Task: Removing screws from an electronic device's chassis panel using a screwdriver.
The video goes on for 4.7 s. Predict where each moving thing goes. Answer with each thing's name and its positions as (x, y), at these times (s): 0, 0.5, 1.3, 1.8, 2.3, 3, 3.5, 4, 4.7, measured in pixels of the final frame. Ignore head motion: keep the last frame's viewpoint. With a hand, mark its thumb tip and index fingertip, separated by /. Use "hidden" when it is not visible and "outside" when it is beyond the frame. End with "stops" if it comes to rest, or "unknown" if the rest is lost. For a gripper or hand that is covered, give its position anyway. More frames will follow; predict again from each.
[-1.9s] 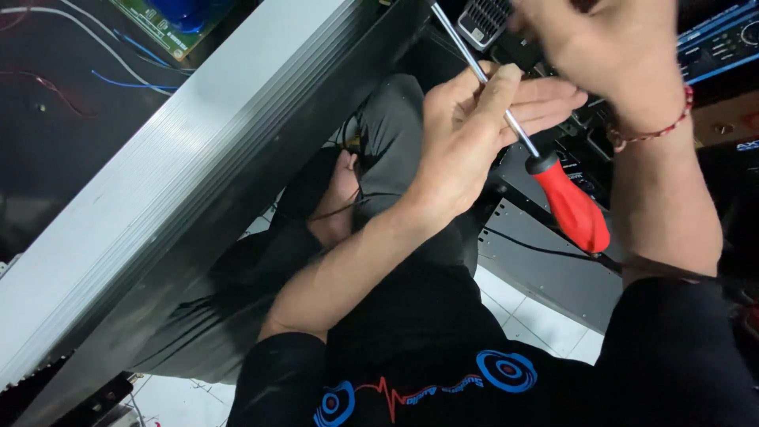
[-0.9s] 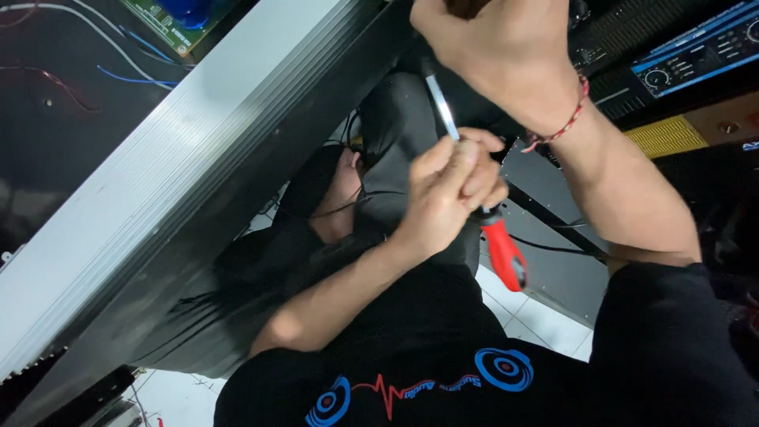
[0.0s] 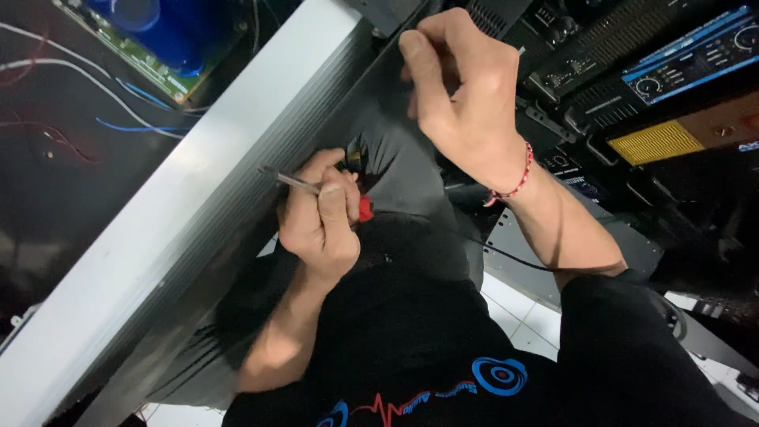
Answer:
red-handled screwdriver: (344, 202) (348, 190) (351, 184) (461, 168) (567, 161) (579, 148) (615, 131) (599, 140) (595, 130)
left hand: (332, 185)/(349, 157) (332, 177)/(342, 152) (330, 178)/(333, 150) (474, 121)/(491, 115) (507, 68)/(538, 53) (487, 52)/(529, 36) (486, 42)/(537, 28) (483, 39)/(529, 51) (484, 35)/(527, 46)
right hand: (407, 39)/(415, 54) (446, 21)/(438, 47) outside/(507, 28) (457, 206)/(458, 187) (574, 209)/(599, 181) (588, 194)/(625, 164) (638, 190)/(689, 140) (631, 162)/(644, 143) (609, 169)/(646, 148)

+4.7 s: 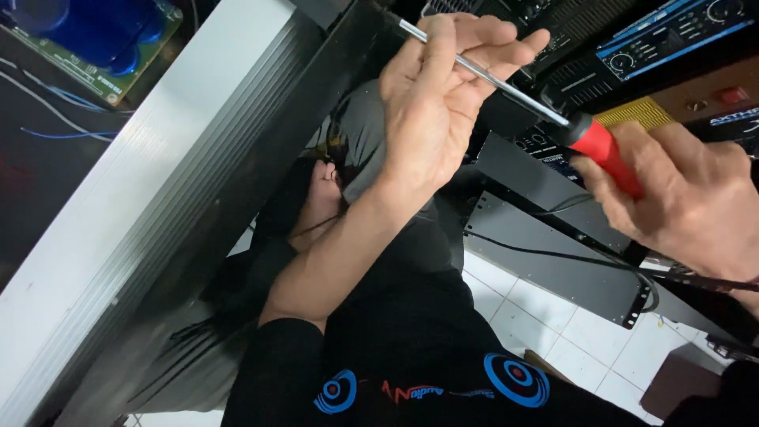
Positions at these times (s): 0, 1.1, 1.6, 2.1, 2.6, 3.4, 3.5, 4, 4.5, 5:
red-handled screwdriver: (569, 126) (555, 134) (553, 147) (552, 148) (550, 173) (551, 165) (550, 174) (547, 170) (542, 174) (543, 168)
small dark screw: hidden hidden hidden hidden (348, 26) (362, 25) (365, 31) (360, 30) hidden hidden
left hand: (446, 28)/(493, 39) (443, 91)/(477, 60) (383, 38)/(406, 4) (384, 33)/(407, 8) (372, 62)/(398, 26) (412, 87)/(443, 44) (440, 97)/(466, 61) (450, 95)/(455, 101) (463, 109)/(476, 111) (473, 99)/(482, 106)
right hand: (585, 162)/(622, 140) (573, 149)/(603, 154) (593, 176)/(572, 200) (556, 182)/(606, 154) (574, 210)/(581, 177) (588, 191)/(567, 216) (597, 186)/(552, 220) (602, 206)/(610, 182) (553, 206)/(601, 175) (574, 204)/(581, 197)

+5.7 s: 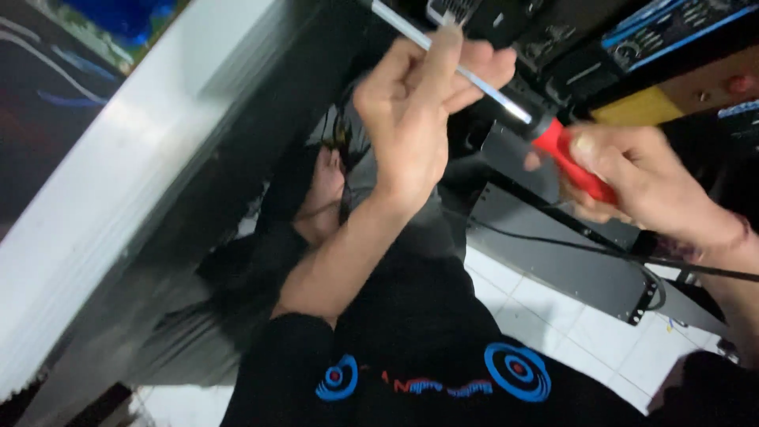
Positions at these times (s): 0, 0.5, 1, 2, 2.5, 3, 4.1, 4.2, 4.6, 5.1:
red-handled screwdriver: (533, 121) (542, 118) (536, 120) (530, 125) (524, 116) (520, 127) (520, 124) (512, 130) (533, 114) (518, 118)
left hand: (453, 52)/(471, 66) (455, 45)/(476, 64) (450, 42)/(464, 66) (437, 46)/(447, 71) (437, 38)/(446, 65) (439, 41)/(449, 64) (426, 33)/(435, 58) (423, 36)/(433, 57) (423, 25)/(435, 51) (418, 22)/(423, 51)
right hand: (563, 170)/(545, 170) (559, 153)/(578, 180) (553, 159)/(601, 136) (564, 163)/(553, 162) (564, 141)/(538, 186) (561, 161)/(553, 162) (550, 162)/(571, 144) (554, 150)/(539, 167) (550, 163)/(598, 124) (543, 167)/(550, 136)

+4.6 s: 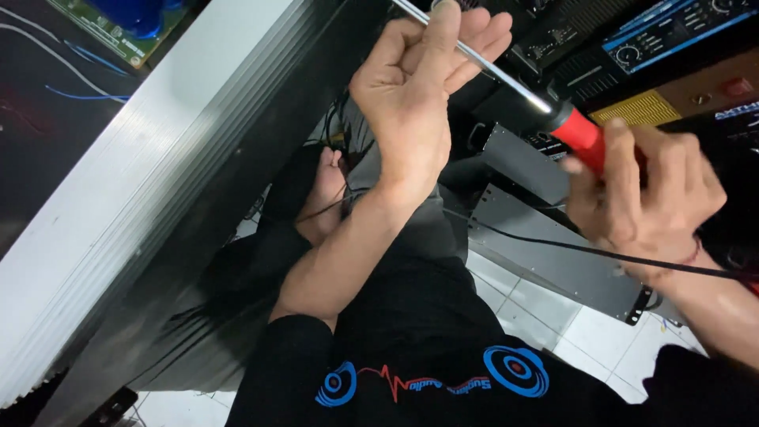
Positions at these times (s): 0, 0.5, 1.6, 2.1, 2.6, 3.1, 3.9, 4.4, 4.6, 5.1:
red-handled screwdriver: (551, 110) (537, 114) (528, 119) (543, 114) (532, 119) (527, 125) (523, 122) (519, 131) (517, 134) (504, 177)
left hand: (450, 19)/(457, 46) (445, 15)/(447, 45) (432, 20)/(445, 41) (433, 16)/(449, 33) (428, 10)/(436, 36) (424, 15)/(437, 30) (413, 16)/(424, 33) (420, 17)/(431, 32) (423, 19)/(442, 29) (461, 99)/(469, 88)
right hand: (563, 160)/(612, 121) (558, 163)/(563, 133) (562, 131)/(552, 181) (580, 157)/(606, 139) (547, 173)/(595, 125) (547, 167)/(570, 180) (526, 165)/(581, 162) (541, 173)/(538, 165) (523, 186)/(551, 185) (502, 209)/(517, 207)

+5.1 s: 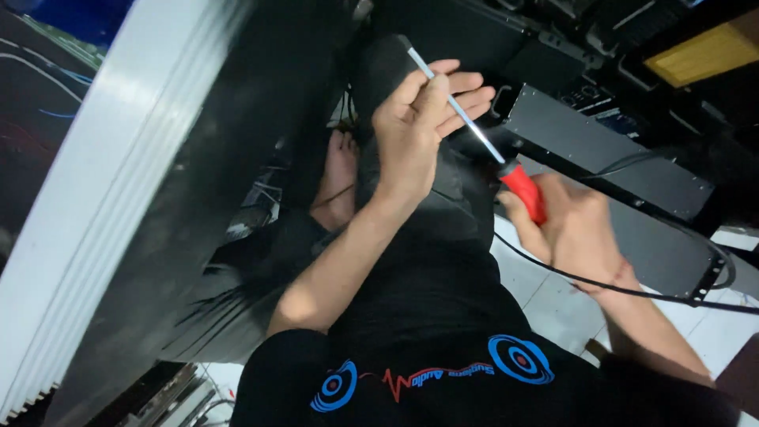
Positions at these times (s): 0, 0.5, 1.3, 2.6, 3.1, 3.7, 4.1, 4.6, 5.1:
red-handled screwdriver: (503, 163) (451, 145) (451, 138) (457, 134) (460, 128) (468, 125) (473, 125) (480, 117) (472, 129)
left hand: (440, 79)/(453, 63) (356, 70)/(352, 40) (356, 67)/(343, 33) (364, 64)/(368, 40) (381, 65)/(389, 52) (395, 65)/(401, 56) (409, 68)/(415, 63) (418, 68)/(425, 64) (420, 77)/(429, 69)
right hand: (506, 197)/(527, 192) (467, 171)/(466, 154) (471, 163)/(467, 143) (484, 157)/(463, 163) (514, 145)/(485, 143) (540, 146)/(501, 137) (507, 169)/(526, 138) (518, 166)/(530, 146) (514, 177)/(520, 154)

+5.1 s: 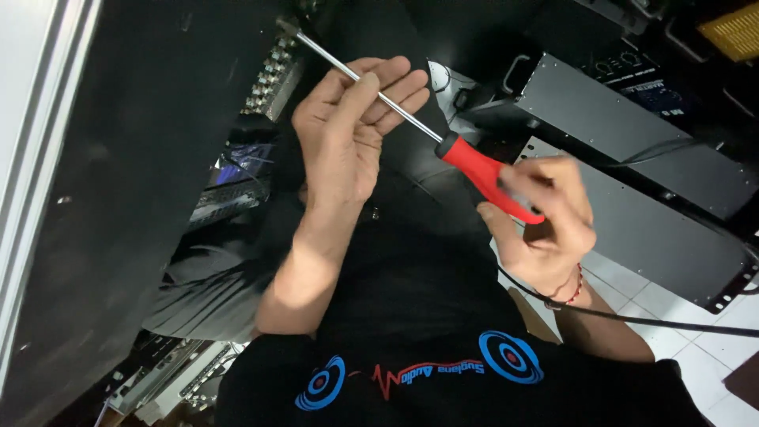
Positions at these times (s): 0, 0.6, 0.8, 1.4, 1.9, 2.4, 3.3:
red-handled screwdriver: (441, 141) (445, 142) (445, 136) (451, 134) (503, 144) (439, 118) (355, 85)
left hand: (374, 78)/(388, 65) (373, 74)/(391, 62) (372, 72)/(389, 60) (278, 36)/(293, 24) (306, 41)/(317, 34) (430, 58)/(445, 56) (371, 49)/(379, 67)
right hand: (493, 197)/(500, 171) (492, 197)/(507, 182) (510, 193)/(519, 147) (533, 180)/(522, 146) (546, 200)/(574, 180) (485, 170)/(499, 159) outside

